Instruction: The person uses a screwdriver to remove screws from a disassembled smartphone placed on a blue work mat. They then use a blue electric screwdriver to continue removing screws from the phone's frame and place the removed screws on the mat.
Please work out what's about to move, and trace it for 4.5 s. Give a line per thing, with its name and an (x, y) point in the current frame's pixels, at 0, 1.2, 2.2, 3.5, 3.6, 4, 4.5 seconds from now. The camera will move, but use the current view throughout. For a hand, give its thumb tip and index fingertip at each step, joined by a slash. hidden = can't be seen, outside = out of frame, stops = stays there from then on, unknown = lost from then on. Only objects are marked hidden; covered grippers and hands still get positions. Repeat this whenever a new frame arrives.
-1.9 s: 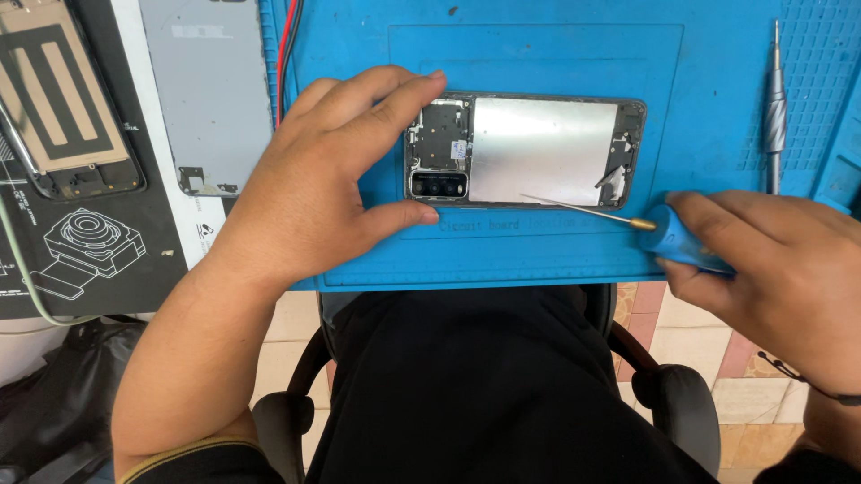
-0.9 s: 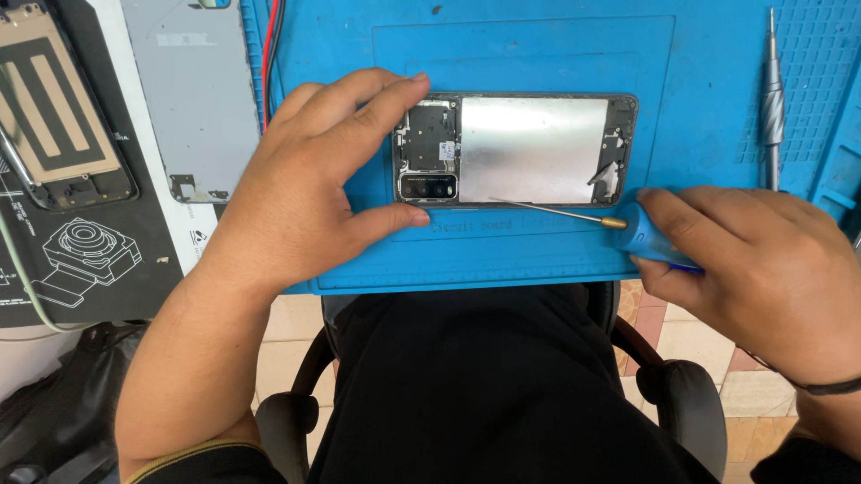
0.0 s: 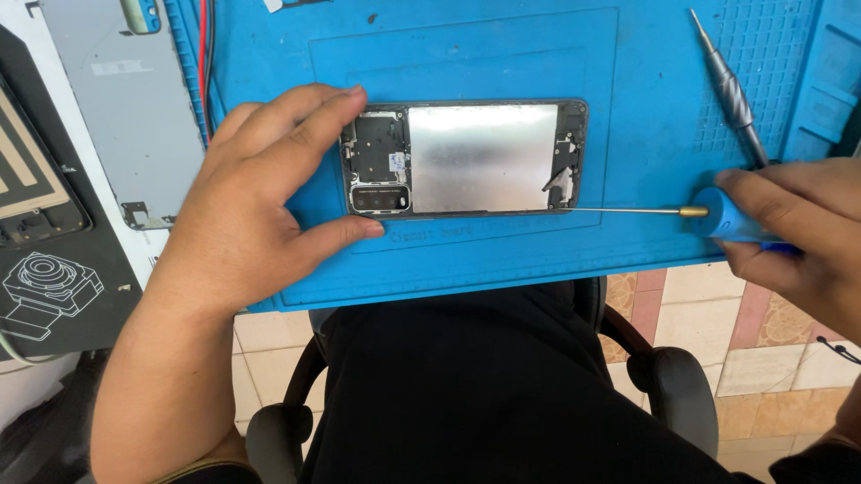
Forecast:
blue electric screwdriver: (729, 218) (718, 229) (684, 234) (637, 281) (694, 251) (680, 238) (631, 247)
left hand: (376, 235)/(360, 98) (378, 240)/(358, 97) (377, 240)/(361, 109) (447, 313)/(443, 300) (387, 263)/(376, 256) (455, 231)/(448, 172) (472, 265)/(481, 240)
right hand: (718, 237)/(721, 181) (705, 247)/(707, 190) (673, 259)/(681, 198) (639, 307)/(640, 242) (665, 285)/(674, 218) (661, 263)/(677, 191) (596, 283)/(607, 209)

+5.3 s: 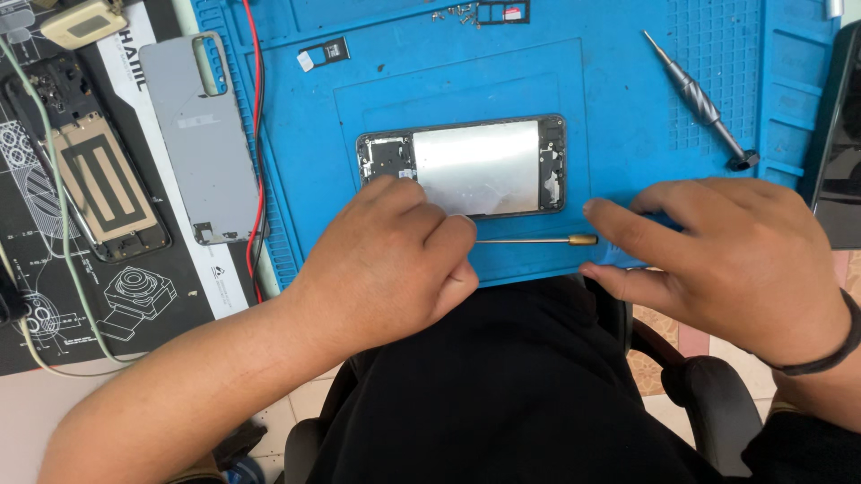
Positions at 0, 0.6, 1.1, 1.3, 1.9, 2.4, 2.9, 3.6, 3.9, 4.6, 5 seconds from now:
opened smartphone with silver plate: (461, 169) (461, 169) (461, 169) (461, 169) (461, 169) (461, 169) (461, 169) (461, 154) (480, 150) (479, 149) (463, 152)
blue electric screwdriver: (619, 246) (689, 215) (641, 224) (639, 222) (637, 231) (711, 204) (751, 208) (634, 318) (611, 323) (588, 327) (590, 321)
left hand: (456, 262)/(444, 253) (401, 216)/(400, 192) (473, 229)/(476, 196) (475, 229)/(477, 196) (465, 233)/(460, 213) (372, 141)/(373, 129) (387, 78)/(357, 89) (425, 235)/(369, 122) (463, 267)/(401, 170) (451, 287)/(383, 167) (424, 265)/(325, 175)
right hand: (590, 281)/(597, 214) (645, 235)/(672, 166) (606, 249)/(621, 185) (604, 252)/(619, 186) (604, 263)/(619, 194) (666, 219)/(700, 154) (691, 225)/(737, 161) (646, 340)/(620, 299) (615, 341)/(595, 303) (594, 345)/(572, 310) (588, 350)/(577, 306)

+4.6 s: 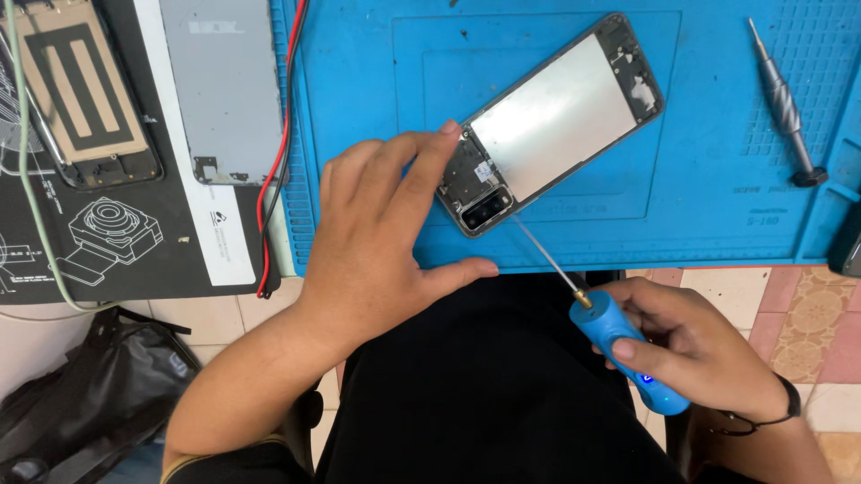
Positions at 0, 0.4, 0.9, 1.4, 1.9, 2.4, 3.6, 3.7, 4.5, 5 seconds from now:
opened smartphone with silver plate: (546, 124) (533, 124) (532, 124) (528, 125) (525, 128) (525, 127) (524, 128) (524, 129) (517, 130) (515, 130)
blue electric screwdriver: (608, 327) (609, 321) (624, 309) (605, 313) (601, 319) (596, 319) (577, 328) (569, 333) (531, 344) (516, 330)
left hand: (489, 272)/(449, 127) (463, 244)/(388, 124) (453, 243)/(401, 128) (450, 237)/(400, 127) (447, 237)/(398, 131) (447, 235)/(402, 130) (447, 239)/(397, 132) (446, 238)/(397, 131) (435, 233)/(399, 135) (436, 231)/(395, 132)
right hand: (616, 346)/(591, 307) (605, 350)/(595, 304) (614, 344)/(620, 275) (594, 348)/(603, 279) (586, 352)/(599, 284) (583, 355)/(593, 282) (567, 354)/(587, 297) (556, 357)/(577, 303) (516, 362)/(533, 317) (500, 351)/(519, 304)

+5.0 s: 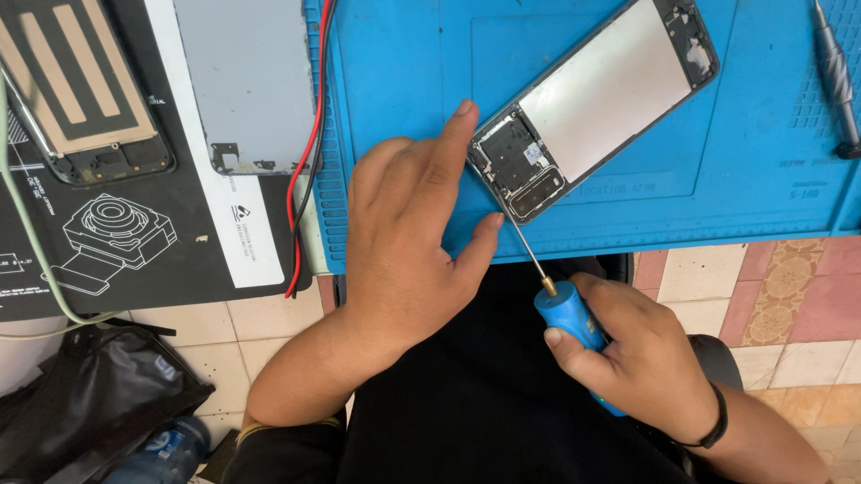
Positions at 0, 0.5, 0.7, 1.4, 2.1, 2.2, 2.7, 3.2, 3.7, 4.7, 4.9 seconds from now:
blue electric screwdriver: (566, 315) (562, 305) (563, 303) (580, 307) (576, 301) (571, 299) (554, 292) (545, 288) (540, 288) (539, 281) (550, 287)
left hand: (495, 214)/(468, 105) (487, 207)/(451, 106) (482, 210)/(450, 104) (491, 210)/(451, 100) (484, 205)/(453, 102) (479, 207)/(452, 98) (461, 201)/(449, 103) (450, 194)/(448, 104) (450, 197)/(445, 103) (451, 194)/(428, 102) (452, 194)/(420, 89)
right hand: (551, 337)/(567, 288) (547, 328)/(565, 276) (549, 326)/(565, 274) (565, 330)/(580, 277) (562, 324)/(576, 272) (557, 321)/(571, 272) (536, 313)/(557, 265) (525, 310)/(551, 259) (522, 308)/(546, 260) (526, 299)/(545, 243) (538, 305)/(554, 255)

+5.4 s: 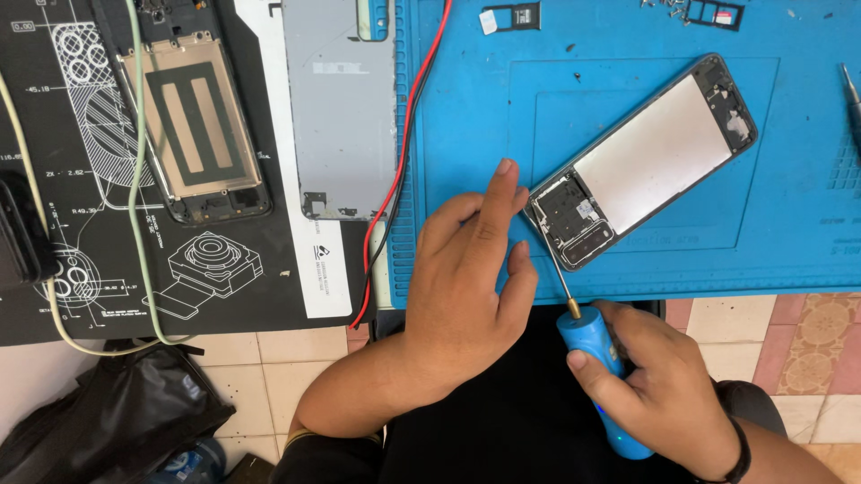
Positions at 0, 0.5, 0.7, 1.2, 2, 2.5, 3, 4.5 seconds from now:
opened smartphone with silver plate: (640, 161) (641, 161) (641, 161) (641, 161) (641, 161) (641, 161) (645, 172) (623, 241)
blue electric screwdriver: (588, 339) (580, 339) (581, 339) (582, 339) (594, 340) (648, 326) (786, 235) (693, 231)
left hand: (519, 248)/(506, 160) (520, 247)/(498, 162) (518, 244)/(472, 158) (521, 246)/(482, 155) (526, 245)/(485, 158) (539, 254)/(509, 173) (600, 276)/(571, 157) (588, 307)/(570, 210)
right hand: (576, 359)/(590, 312) (565, 360)/(583, 309) (567, 361)/(583, 306) (568, 360)/(582, 306) (586, 361)/(590, 315) (649, 359)/(641, 294) (766, 276)/(773, 201) (688, 263)/(708, 202)

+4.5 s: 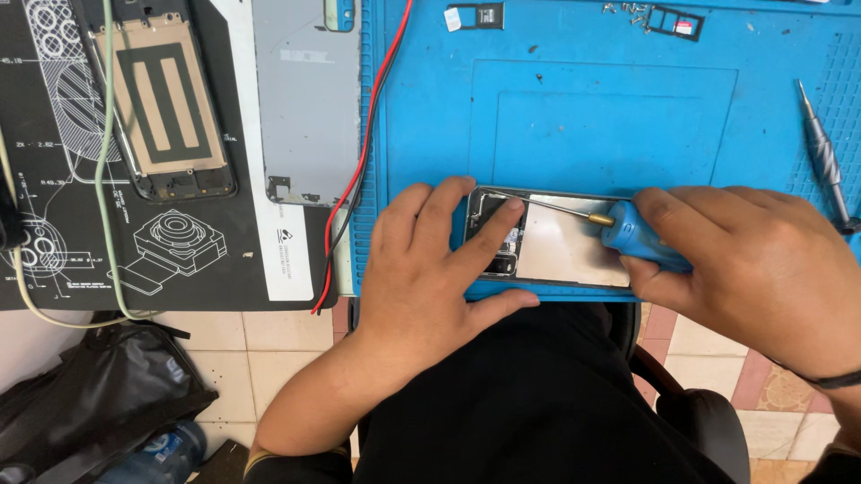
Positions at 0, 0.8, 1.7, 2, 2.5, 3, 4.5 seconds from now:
blue electric screwdriver: (636, 233) (648, 233) (657, 233) (658, 235) (652, 230) (635, 233) (678, 344)
left hand: (531, 300)/(515, 205) (550, 293)/(530, 203) (550, 286)/(540, 204) (549, 286)/(539, 204) (548, 287)/(537, 201) (549, 287)/(538, 200) (548, 375)/(555, 356)
right hand: (631, 264)/(650, 206) (644, 262)/(660, 203) (651, 261)/(670, 206) (649, 260)/(668, 207) (643, 259)/(663, 201) (631, 262)/(646, 206) (686, 387)/(661, 323)

